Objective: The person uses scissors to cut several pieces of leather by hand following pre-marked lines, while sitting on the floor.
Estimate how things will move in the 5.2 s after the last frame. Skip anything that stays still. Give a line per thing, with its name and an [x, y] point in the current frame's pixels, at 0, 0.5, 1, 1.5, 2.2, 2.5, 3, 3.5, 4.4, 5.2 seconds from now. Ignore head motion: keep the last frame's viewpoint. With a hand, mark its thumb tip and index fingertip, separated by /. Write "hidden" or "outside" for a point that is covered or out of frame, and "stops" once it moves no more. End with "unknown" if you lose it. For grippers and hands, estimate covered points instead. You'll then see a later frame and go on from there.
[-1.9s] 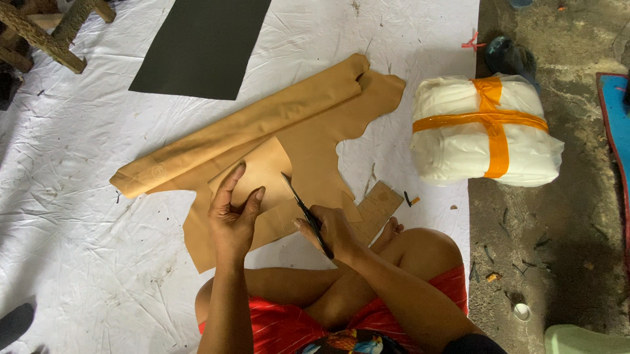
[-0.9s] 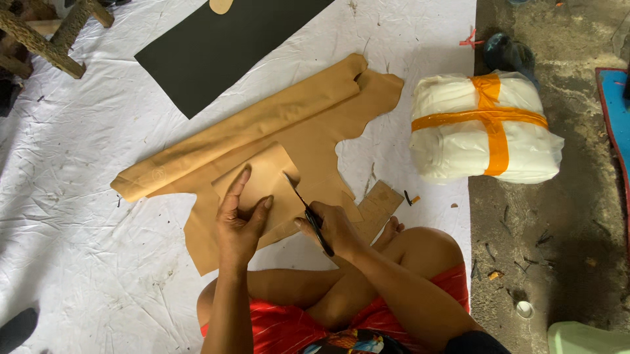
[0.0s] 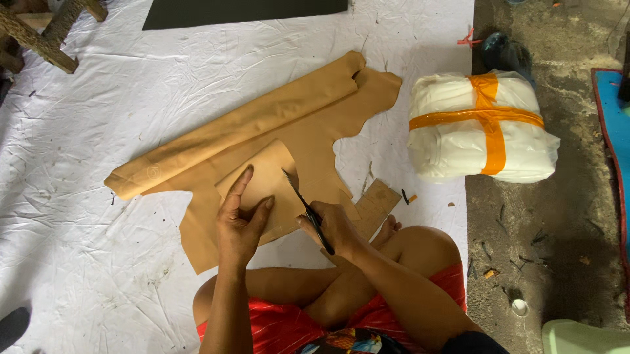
rectangular tan leather strip: [268, 185] [265, 186] [268, 187] [269, 192] [272, 192] [274, 195] [275, 193] [274, 196] stops
right hand: [297, 218]/[311, 225] [302, 224]/[312, 225] [305, 224]/[313, 224] [305, 222]/[311, 223] [310, 228]/[313, 230] [310, 222]/[312, 221] stops

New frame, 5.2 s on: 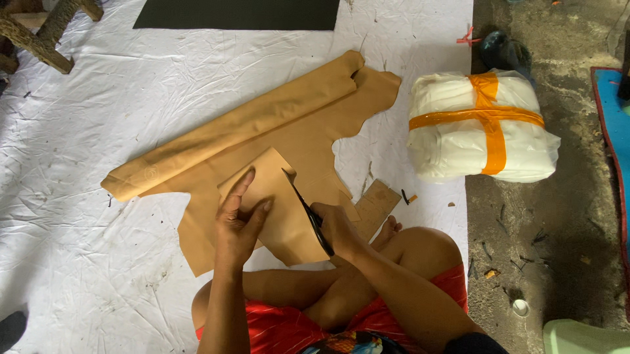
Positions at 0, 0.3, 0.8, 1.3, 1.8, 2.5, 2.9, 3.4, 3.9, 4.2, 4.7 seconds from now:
left hand: [269, 205]/[252, 174] [276, 209]/[256, 173] [270, 203]/[252, 174] [277, 209]/[257, 173] [278, 208]/[259, 172] [271, 206]/[257, 176] [276, 209]/[259, 174] [268, 205]/[258, 179] [279, 209]/[269, 179] [278, 208]/[267, 178] [287, 216]/[280, 186]
right hand: [307, 221]/[312, 223] [306, 217]/[310, 219] [309, 219]/[312, 223] [310, 221]/[313, 223] [311, 217]/[313, 221] [312, 218]/[313, 223] [310, 213]/[311, 220] [311, 217]/[313, 225] [312, 211]/[312, 218] [314, 213]/[316, 221] [306, 205]/[308, 212]

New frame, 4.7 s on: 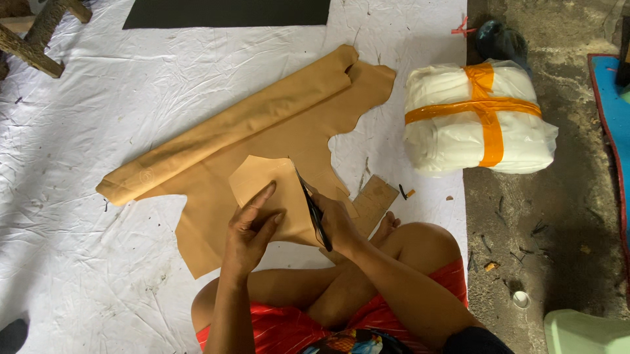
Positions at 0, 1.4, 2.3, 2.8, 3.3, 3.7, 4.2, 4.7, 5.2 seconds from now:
black scissors: [314, 209] [298, 239] [296, 238] [298, 236] [298, 235] [297, 236] [300, 233] [287, 260] [304, 213]
rectangular tan leather strip: [280, 199] [246, 237] [244, 233] [255, 235] [270, 244] [277, 261] [221, 330] [195, 338] [131, 349]
left hand: [282, 217]/[274, 187] [233, 243]/[243, 226] [231, 247]/[244, 231] [242, 247]/[254, 230] [256, 252]/[268, 235] [263, 262]/[276, 246] [157, 307]/[155, 295] outside/[97, 344] outside
right hand: [301, 206]/[304, 212] [281, 255]/[291, 242] [285, 250]/[305, 247] [288, 250]/[306, 244] [296, 247]/[306, 242] [296, 249]/[303, 242] [285, 243]/[304, 243] [277, 274]/[297, 270] [297, 228]/[307, 218]

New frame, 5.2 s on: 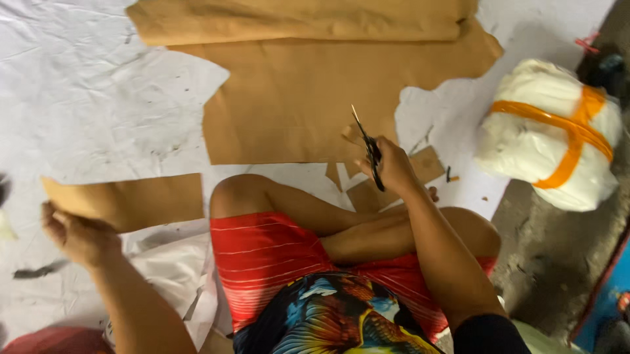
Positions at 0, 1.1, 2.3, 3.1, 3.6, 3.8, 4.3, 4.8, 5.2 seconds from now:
black scissors: [370, 148] [399, 131] [330, 169] [323, 171] [324, 154] stops
rectangular tan leather strip: [128, 202] [153, 191] stops
thin tan leather offcut: [353, 138] [364, 186] [368, 177] stops
left hand: [63, 211]/[47, 207] [352, 189]/[356, 183] [315, 148]/[310, 145] [316, 148]/[310, 145] [312, 147]/[304, 142] [309, 146]/[304, 143] [305, 148]/[299, 146] stops
right hand: [357, 161]/[370, 156] [387, 143]/[403, 141] [322, 158]/[316, 193] [314, 161]/[314, 188] [314, 143]/[312, 174] [309, 148]/[308, 174] [307, 157]/[308, 169] stops

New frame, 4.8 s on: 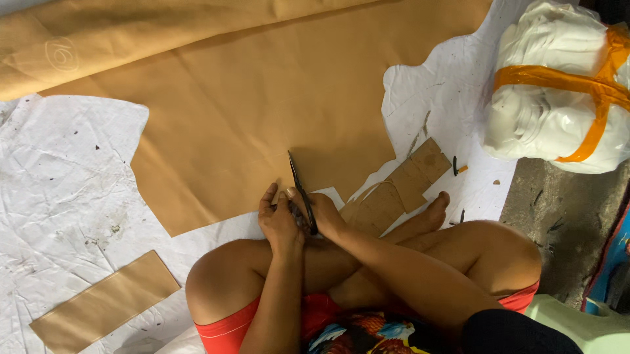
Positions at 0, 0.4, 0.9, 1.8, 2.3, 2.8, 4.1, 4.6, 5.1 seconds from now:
black scissors: [302, 193] [303, 191] [309, 185] [321, 142] [320, 141] [323, 141] [304, 148] [298, 150] [294, 150]
left hand: [282, 192]/[273, 186] [282, 193]/[274, 187] [285, 188]/[280, 182] [291, 192]/[286, 182] [291, 192]/[289, 180] [293, 193]/[291, 182] stops
right hand: [292, 202]/[295, 214] [292, 202]/[295, 212] [295, 193]/[299, 204] [326, 158]/[341, 148] [328, 154]/[343, 141] [330, 152]/[341, 140] [309, 160]/[324, 148] [303, 164]/[319, 151] [303, 160]/[316, 149]

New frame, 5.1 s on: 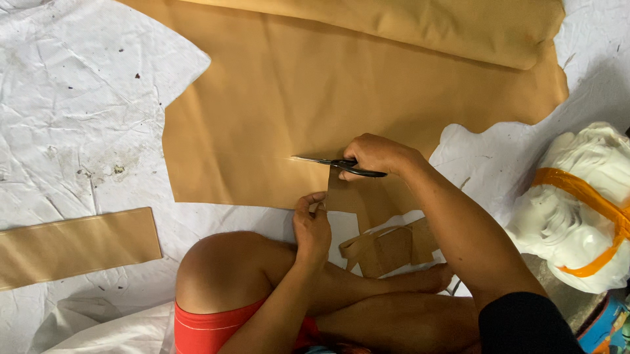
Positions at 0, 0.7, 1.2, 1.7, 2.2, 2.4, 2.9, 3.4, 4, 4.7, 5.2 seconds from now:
black scissors: [341, 164] [324, 164] [318, 164] [312, 163] [301, 163] [295, 163] [288, 163] [278, 160] [266, 159] [253, 159] [243, 158]
large partly rolled tan leather hide: [338, 76] [334, 75] [334, 75] [332, 75] [330, 76] [330, 75] [330, 76] [329, 76] stops
left hand: [320, 205]/[324, 195] [318, 208]/[323, 198] [320, 208]/[324, 199] [321, 209]/[323, 199] [323, 210]/[325, 200] [325, 212]/[326, 203] [325, 211]/[327, 202] [326, 211]/[328, 203] [326, 210]/[327, 204] [327, 212]/[329, 205] [331, 214]/[330, 207]
right hand: [345, 177]/[364, 173] [323, 180]/[348, 170] [317, 178]/[343, 170] [312, 177]/[336, 169] [303, 175]/[326, 169] [296, 177]/[320, 168] [288, 173]/[309, 167] [282, 174]/[306, 166] [270, 170]/[291, 164] [257, 171]/[280, 165] [249, 169]/[272, 166]

